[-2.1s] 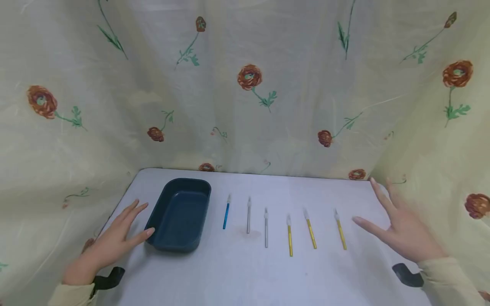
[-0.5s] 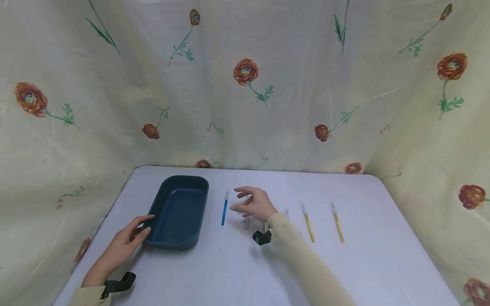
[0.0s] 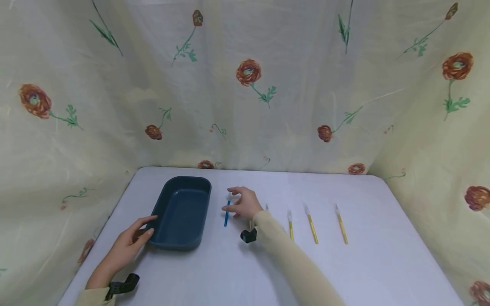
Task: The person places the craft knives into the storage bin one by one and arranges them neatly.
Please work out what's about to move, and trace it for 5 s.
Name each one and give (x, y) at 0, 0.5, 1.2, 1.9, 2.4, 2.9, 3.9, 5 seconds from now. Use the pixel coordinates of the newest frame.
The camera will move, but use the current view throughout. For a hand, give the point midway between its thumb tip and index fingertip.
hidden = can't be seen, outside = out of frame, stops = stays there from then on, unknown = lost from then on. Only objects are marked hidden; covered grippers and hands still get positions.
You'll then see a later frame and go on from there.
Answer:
blue craft knife: (227, 210) (227, 210) (227, 210) (228, 210) (230, 210) (228, 206) (210, 194) (179, 197)
right hand: (232, 196) (230, 195) (229, 198) (232, 197) (234, 195) (232, 192) (216, 179) (188, 183)

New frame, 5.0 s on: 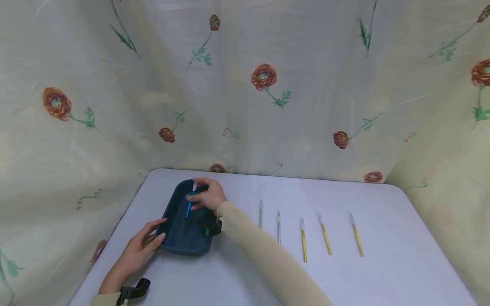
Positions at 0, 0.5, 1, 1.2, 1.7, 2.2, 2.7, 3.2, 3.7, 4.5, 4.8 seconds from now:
blue craft knife: (191, 201) (184, 207) (183, 211) stops
right hand: (200, 187) (194, 193) (193, 197) (193, 199) (193, 200) (193, 199) (197, 191) (204, 184) (228, 183) (262, 188) (268, 190)

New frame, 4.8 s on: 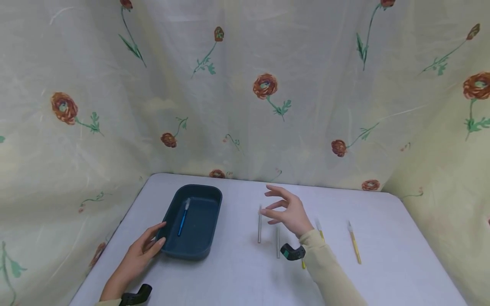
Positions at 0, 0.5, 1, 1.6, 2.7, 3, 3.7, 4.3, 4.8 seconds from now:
right hand: (268, 196) (268, 198) (265, 202) (263, 207) (261, 213) (261, 212) (262, 210) stops

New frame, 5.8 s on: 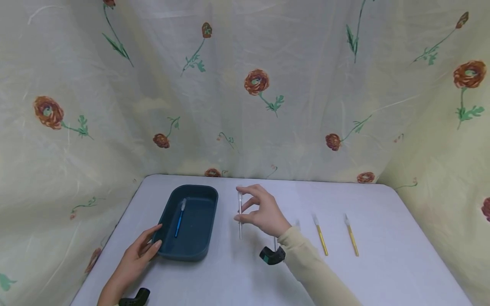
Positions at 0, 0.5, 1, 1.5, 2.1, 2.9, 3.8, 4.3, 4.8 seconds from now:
silver craft knife: (240, 214) (232, 214) (226, 214) (221, 216) (206, 210) (199, 208) (193, 209) (189, 210) (185, 210)
right hand: (242, 199) (234, 198) (228, 197) (224, 199) (212, 194) (206, 193) (202, 195) (197, 197) (193, 197)

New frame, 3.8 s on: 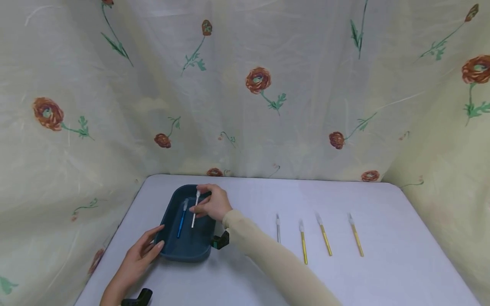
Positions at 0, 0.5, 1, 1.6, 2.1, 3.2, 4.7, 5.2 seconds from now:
silver craft knife: (195, 209) (191, 211) (187, 210) (187, 214) stops
right hand: (203, 196) (199, 197) (195, 197) (196, 201) (194, 204) (193, 205) (186, 194) (206, 198)

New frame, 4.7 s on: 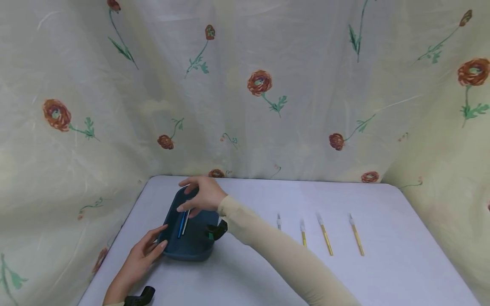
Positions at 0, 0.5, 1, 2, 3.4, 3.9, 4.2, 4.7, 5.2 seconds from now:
right hand: (189, 194) (209, 198) (221, 197) (260, 196) (281, 214) (279, 220) stops

